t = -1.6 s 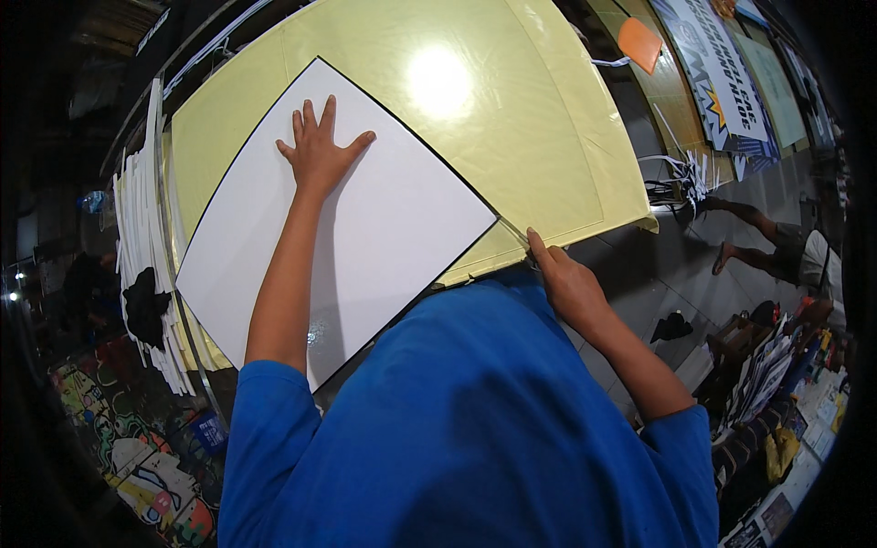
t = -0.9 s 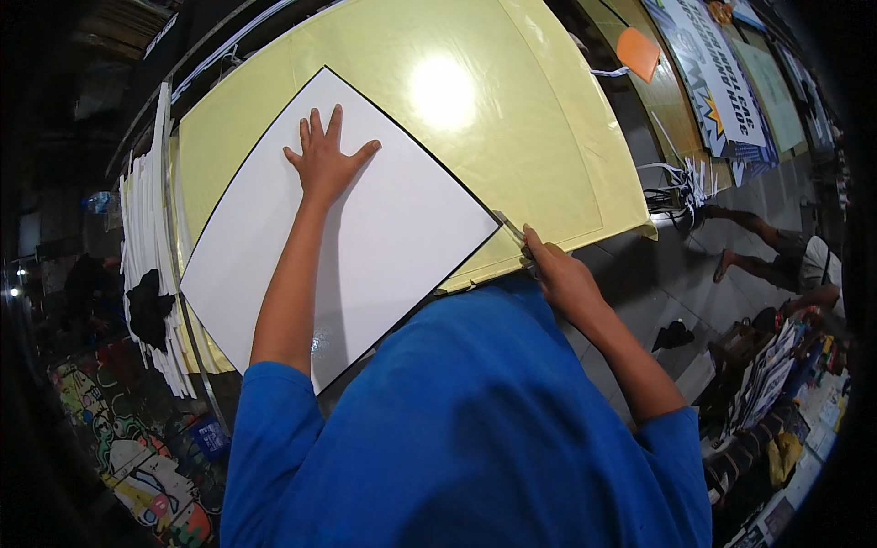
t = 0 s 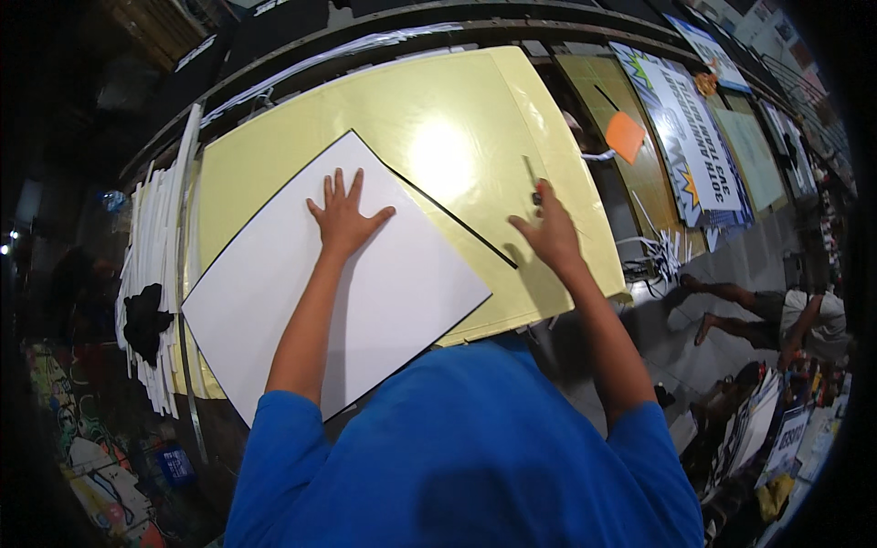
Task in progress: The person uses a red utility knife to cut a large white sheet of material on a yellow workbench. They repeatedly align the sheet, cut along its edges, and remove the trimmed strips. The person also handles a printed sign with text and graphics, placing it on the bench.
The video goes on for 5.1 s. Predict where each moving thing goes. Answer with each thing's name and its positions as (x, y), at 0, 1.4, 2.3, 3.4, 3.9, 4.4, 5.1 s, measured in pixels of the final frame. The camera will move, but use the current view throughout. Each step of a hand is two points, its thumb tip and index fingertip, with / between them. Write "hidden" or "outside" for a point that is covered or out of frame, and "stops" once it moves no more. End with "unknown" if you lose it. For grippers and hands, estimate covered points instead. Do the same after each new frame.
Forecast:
red utility knife: (537, 196) (453, 112) (511, 158) (676, 340) (657, 373) (652, 395) (628, 309)
thin black-and-white trim strip: (449, 214) (448, 108) (423, 217) (716, 300) (715, 312) hidden hidden
left hand: (391, 214)/(357, 172) (395, 220)/(358, 177) (503, 221)/(508, 213) (653, 255)/(661, 235) (648, 280)/(654, 253) (604, 289)/(606, 253) (276, 428)/(284, 422)
right hand: (511, 220)/(541, 183) (440, 121)/(455, 94) (516, 135)/(495, 117) (685, 324)/(684, 330) (673, 360)/(665, 362) (664, 383)/(662, 384) (633, 290)/(635, 273)

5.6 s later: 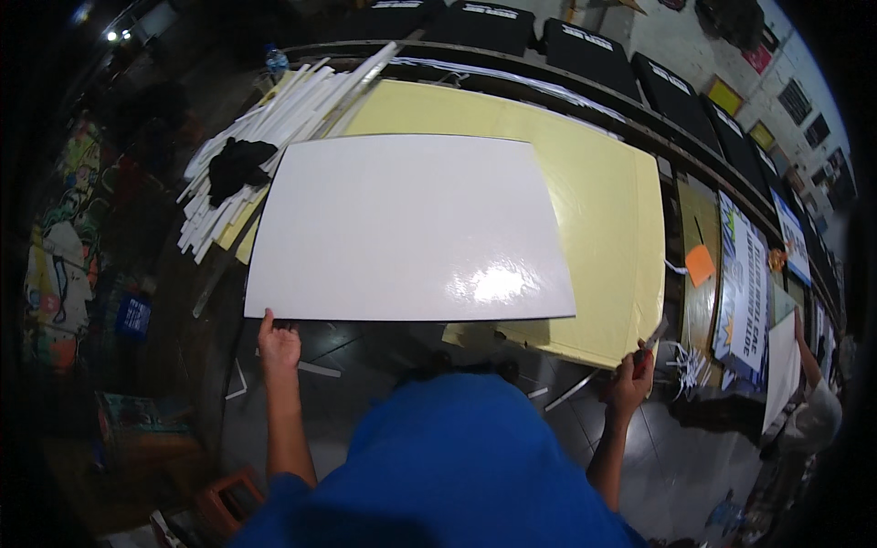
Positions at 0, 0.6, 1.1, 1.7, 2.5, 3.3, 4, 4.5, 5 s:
large white board: (408, 223) (383, 109) (395, 116) (450, 243) (442, 253) (447, 259) (447, 259) (459, 250) (465, 248)
red utility knife: (640, 356) (669, 372) (661, 406) (642, 396) (627, 247) (601, 254) (635, 215) (644, 293) (617, 282)
thin black-and-white trim strip: hidden hidden hidden (558, 300) (550, 322) (543, 332) (543, 332) (560, 307) (568, 299)
left hand: (268, 308)/(274, 303) (194, 59)/(212, 56) outside (567, 263)/(556, 223) (549, 310)/(559, 265) (538, 317)/(553, 284) (543, 313)/(554, 274) (577, 267)/(582, 240) (547, 275)/(554, 240)
right hand: (626, 359)/(635, 344) (672, 360)/(684, 347) (659, 398)/(670, 387) (640, 392)/(644, 379) (613, 256)/(623, 253) (589, 273)/(598, 268) (630, 215)/(639, 220) (648, 273)/(633, 284) (615, 266)/(609, 270)

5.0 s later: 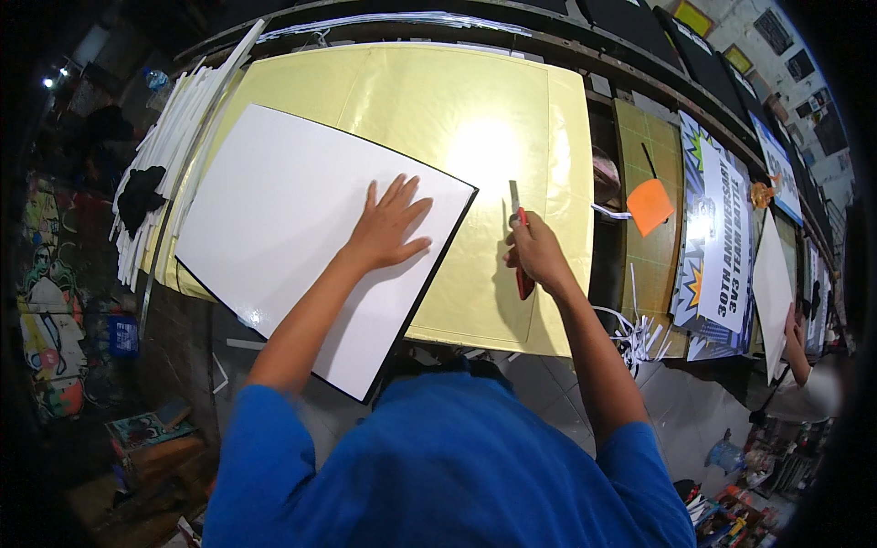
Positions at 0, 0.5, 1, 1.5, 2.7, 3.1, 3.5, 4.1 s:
large white board: (318, 233) (318, 233) (318, 233) (318, 233) (318, 233) (322, 204) (335, 177) (339, 178)
red utility knife: (521, 240) (482, 234) (476, 211) (471, 201) (454, 268) (459, 212) (458, 162) (454, 246)
thin black-and-white trim strip: (428, 285) (428, 285) (428, 285) (428, 285) (428, 285) (428, 285) (442, 192) (450, 189)
left hand: (426, 242)/(430, 198) (423, 259)/(422, 200) (438, 232)/(433, 177) (437, 203)/(433, 164) (327, 340)/(373, 297) (341, 324)/(373, 271) (372, 253)/(392, 220) (373, 248)/(394, 217)
right hand: (513, 221)/(510, 224) (477, 217)/(476, 230) (469, 199)/(473, 208) (460, 203)/(462, 205) (442, 258)/(450, 270) (445, 205)/(453, 225) (445, 163)/(452, 173) (440, 232)/(453, 251)

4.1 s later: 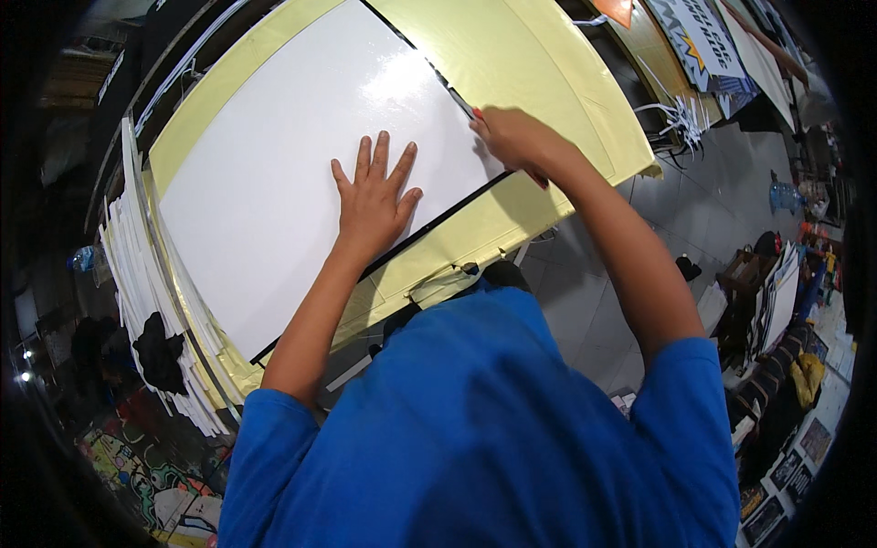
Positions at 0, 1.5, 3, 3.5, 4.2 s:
red utility knife: (491, 130) outside (382, 20) (376, 16) (414, 48)
thin black-and-white trim strip: (445, 82) outside (443, 81) stops
left hand: (413, 191)/(411, 147) (417, 190)/(411, 147) (378, 78)/(355, 47) stops
right hand: (469, 126)/(490, 136) outside (372, 21)/(385, 29) (368, 22)/(380, 33) (408, 61)/(421, 63)

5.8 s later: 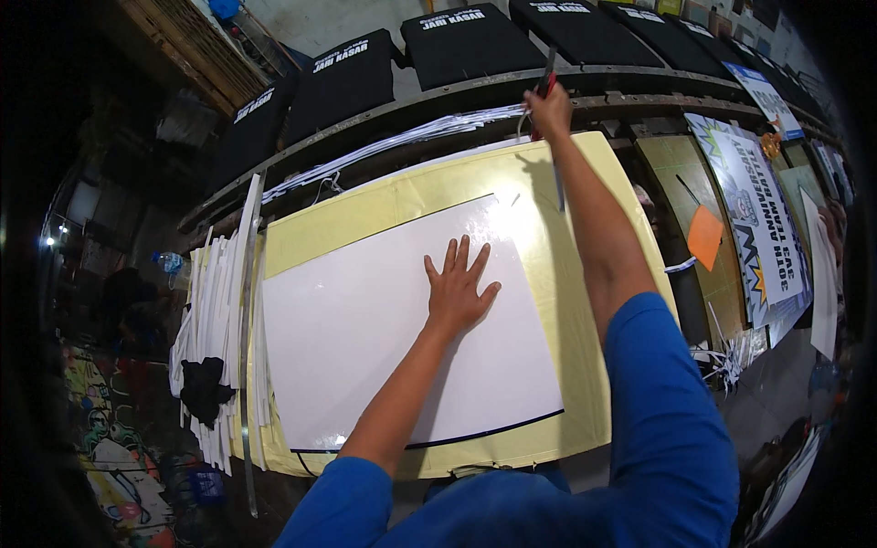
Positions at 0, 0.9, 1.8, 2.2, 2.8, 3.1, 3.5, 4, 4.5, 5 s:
red utility knife: (545, 90) (718, 420) (706, 424) (707, 483) (605, 408) (588, 405) (581, 394) (579, 401) (633, 374) (601, 381)
thin black-and-white trim strip: (526, 126) (729, 385) (699, 334) hidden hidden hidden hidden hidden hidden hidden
left hand: (500, 284)/(491, 243) (484, 269)/(474, 232) (375, 387)/(353, 353) (317, 402)/(287, 386) (460, 398)/(454, 363) (491, 383)/(488, 347) (513, 372)/(516, 343) (510, 377)/(516, 347) (482, 368)/(475, 335) (299, 400)/(277, 405)
right hand: (536, 93)/(545, 95) (727, 400)/(731, 401) (723, 409)/(717, 412) (724, 470)/(723, 469) (599, 419)/(606, 408) (579, 418)/(585, 405) (568, 407)/(574, 396) (562, 413)/(568, 402) (630, 388)/(638, 379) (590, 368)/(587, 365)

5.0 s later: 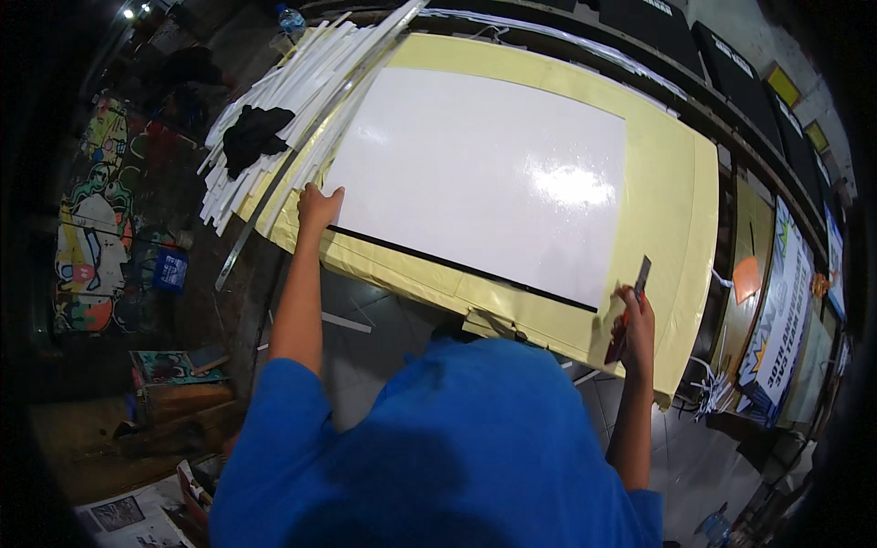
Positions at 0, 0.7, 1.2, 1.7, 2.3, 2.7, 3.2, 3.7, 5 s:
large white board: (480, 178) (493, 183) (464, 166) (478, 175) (483, 187) (477, 182) (469, 114) (447, 93) (529, 193)
red utility knife: (629, 312) (670, 248) (666, 270) (578, 274) (576, 267) (588, 252) (596, 125) (554, 81) (627, 296)
thin black-and-white trim strip: hidden hidden hidden (496, 317) (479, 332) (458, 330) (386, 280) (316, 369) hidden
left hand: (341, 191)/(313, 189) (306, 208)/(318, 211) (435, 289)/(445, 285) (482, 303)/(496, 304) (487, 321)/(504, 330) (472, 317)/(482, 310) (431, 255)/(443, 251) (388, 377)/(397, 359) (341, 359)/(344, 351)
right hand: (630, 292)/(622, 294) (672, 222)/(655, 225) (674, 246)/(661, 241) (561, 265)/(564, 257) (556, 259)/(561, 259) (569, 238)/(574, 241) (568, 87)/(573, 79) (520, 53)/(528, 47) (608, 288)/(625, 282)

